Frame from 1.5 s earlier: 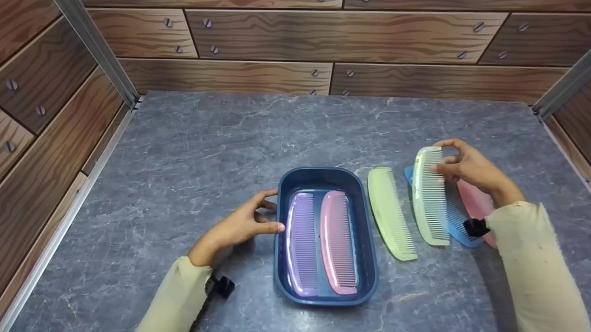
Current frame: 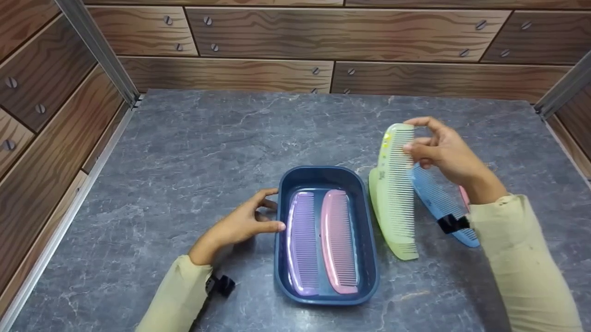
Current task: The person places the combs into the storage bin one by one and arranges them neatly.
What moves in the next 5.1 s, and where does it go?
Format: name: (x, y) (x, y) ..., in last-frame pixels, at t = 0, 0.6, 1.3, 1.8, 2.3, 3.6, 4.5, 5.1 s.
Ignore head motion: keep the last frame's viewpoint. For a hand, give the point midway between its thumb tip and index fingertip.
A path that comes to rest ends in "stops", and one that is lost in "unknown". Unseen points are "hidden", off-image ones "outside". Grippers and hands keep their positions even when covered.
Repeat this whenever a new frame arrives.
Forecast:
pale green comb with yellow print: (396, 183) (358, 199) (343, 220) (343, 225) (344, 231) (338, 240) stops
right hand: (408, 143) (372, 157) (357, 176) (357, 184) (355, 190) (370, 180) (388, 175) (386, 179)

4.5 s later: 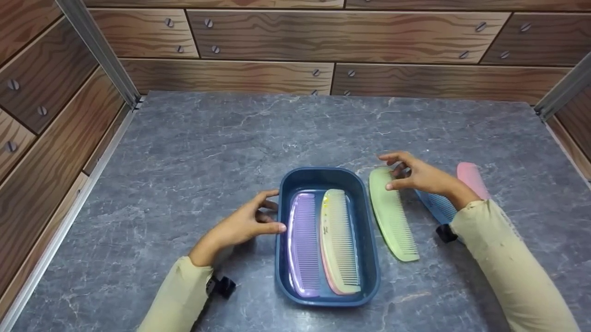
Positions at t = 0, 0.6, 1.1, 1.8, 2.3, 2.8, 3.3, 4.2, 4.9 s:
light green comb: (392, 215) (392, 215) (392, 216) (391, 215) (390, 217) (390, 221) (391, 221) (393, 224) (394, 229)
right hand: (388, 176) (386, 181) (382, 183) (381, 185) (381, 186) (382, 189) (381, 189) (389, 192) (391, 193)

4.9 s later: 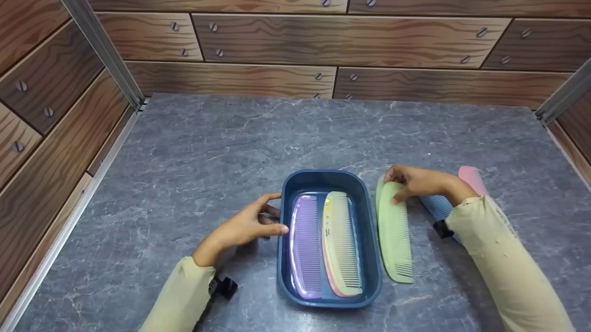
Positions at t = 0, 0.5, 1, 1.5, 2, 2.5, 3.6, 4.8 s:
light green comb: (395, 231) (394, 232) (394, 230) (394, 230) (399, 231) (403, 228) (353, 222) (315, 236)
right hand: (392, 196) (390, 196) (391, 193) (392, 192) (398, 189) (403, 181) (370, 177) (332, 195)

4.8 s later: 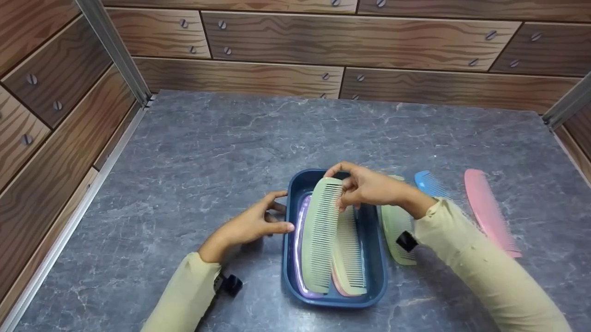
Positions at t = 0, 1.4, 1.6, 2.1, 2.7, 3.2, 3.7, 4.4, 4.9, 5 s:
light green comb: (320, 235) (313, 247) stops
right hand: (338, 194) (326, 201) (327, 200) (334, 189) (356, 176) (375, 170) (386, 177) (397, 187) stops

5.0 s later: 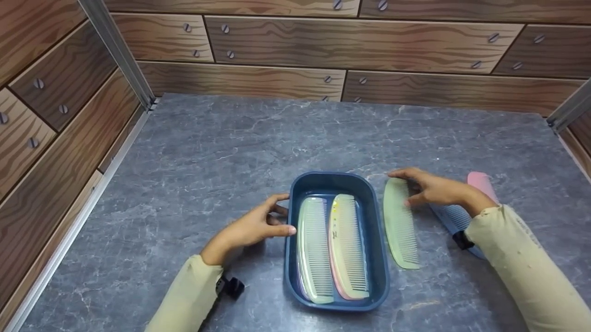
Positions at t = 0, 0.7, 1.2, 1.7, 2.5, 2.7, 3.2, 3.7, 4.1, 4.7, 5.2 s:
light green comb: (401, 223) (399, 226) (400, 229) (401, 229) (397, 225) (397, 224) (399, 225) (400, 222) (400, 213) (407, 205) (419, 199)
right hand: (401, 193) (398, 199) (402, 201) (403, 203) (405, 200) (406, 198) (407, 196) (411, 194) (415, 187) (425, 173) (442, 166)

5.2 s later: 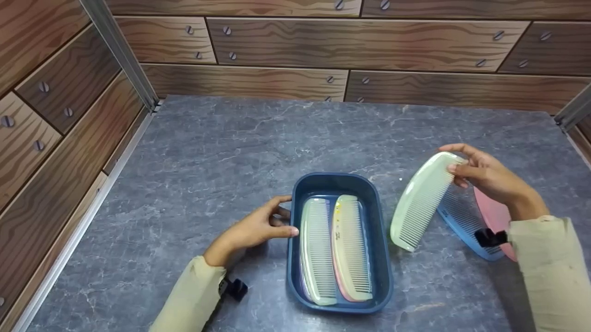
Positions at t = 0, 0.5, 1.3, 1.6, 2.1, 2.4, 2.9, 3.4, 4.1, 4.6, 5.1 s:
light green comb: (423, 200) (417, 200) (370, 211) (348, 219) (331, 230) (326, 237) (320, 244) (316, 246) stops
right hand: (447, 166) (441, 162) (393, 169) (372, 175) (350, 184) (342, 189) (335, 196) (330, 199) (334, 198) (347, 184) (370, 173)

